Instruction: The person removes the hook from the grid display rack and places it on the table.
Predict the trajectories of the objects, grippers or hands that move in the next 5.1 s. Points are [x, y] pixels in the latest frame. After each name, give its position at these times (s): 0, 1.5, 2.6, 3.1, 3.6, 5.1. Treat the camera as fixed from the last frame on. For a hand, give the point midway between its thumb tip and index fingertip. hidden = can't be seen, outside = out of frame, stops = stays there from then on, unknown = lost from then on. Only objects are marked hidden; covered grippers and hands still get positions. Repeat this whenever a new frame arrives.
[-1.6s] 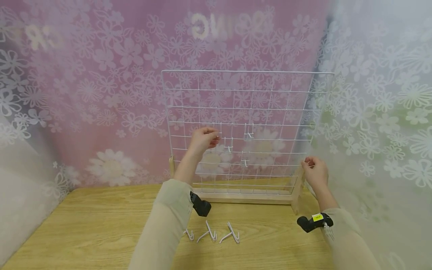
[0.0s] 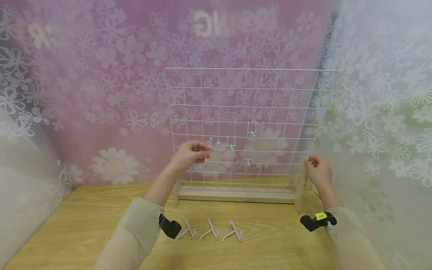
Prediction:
white metal hook: [213, 147] [187, 185] [168, 211] [165, 220] [166, 226] [165, 230]
left hand: [215, 152] [188, 191] [169, 215] [166, 223] [166, 227] [164, 232]

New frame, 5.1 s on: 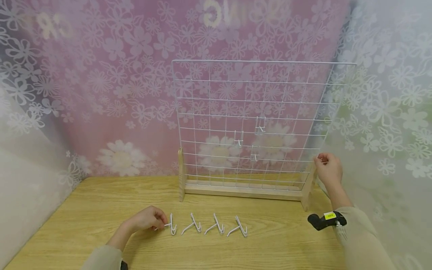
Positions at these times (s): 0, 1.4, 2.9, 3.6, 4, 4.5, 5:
left hand: [170, 225] [177, 211] [213, 160] [230, 145] [238, 142] [245, 141] [246, 142]

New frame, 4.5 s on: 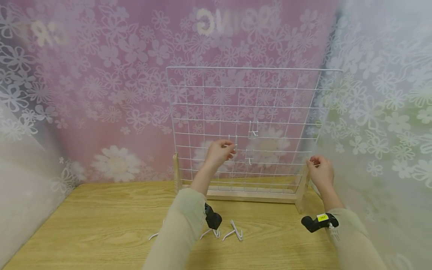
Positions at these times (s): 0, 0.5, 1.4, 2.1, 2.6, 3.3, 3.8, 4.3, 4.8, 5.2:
white metal hook: [233, 145] [233, 145] [234, 149] [237, 156] [238, 168] [237, 189] [238, 200] [238, 210] [235, 220] [233, 230]
left hand: [239, 145] [240, 145] [238, 151] [239, 162] [240, 174] [238, 195] [238, 206] [237, 215] [235, 225] [232, 234]

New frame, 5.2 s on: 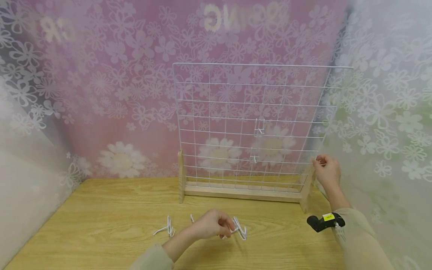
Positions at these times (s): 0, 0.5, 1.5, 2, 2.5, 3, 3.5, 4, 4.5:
white metal hook: [238, 228] [236, 240] [235, 249] [237, 251] stops
left hand: [237, 232] [234, 243] [234, 251] [236, 253] [236, 253] [235, 251] [233, 238] [233, 225] [233, 216]

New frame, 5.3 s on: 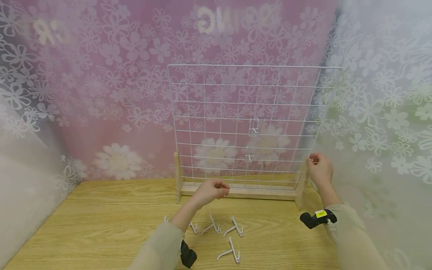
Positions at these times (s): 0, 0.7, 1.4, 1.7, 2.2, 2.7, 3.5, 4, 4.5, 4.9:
white metal hook: [249, 156] [249, 156] [249, 156] [249, 156] [249, 157] [251, 157] [253, 153] [251, 154] [243, 158] [238, 162]
left hand: [234, 190] [240, 165] [251, 157] [253, 157] [256, 157] [258, 158] [259, 154] [257, 157] [249, 162] [244, 168]

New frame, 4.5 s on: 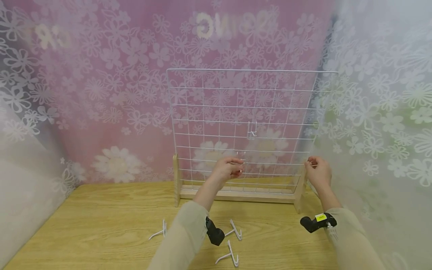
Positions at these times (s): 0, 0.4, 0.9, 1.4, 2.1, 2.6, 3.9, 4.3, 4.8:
white metal hook: [242, 160] [237, 164] [227, 170] [218, 175] [213, 183] [210, 189] [206, 224] [204, 237] [205, 245]
left hand: [247, 165] [242, 170] [231, 176] [221, 182] [214, 191] [213, 195] [205, 228] [202, 240] [203, 248]

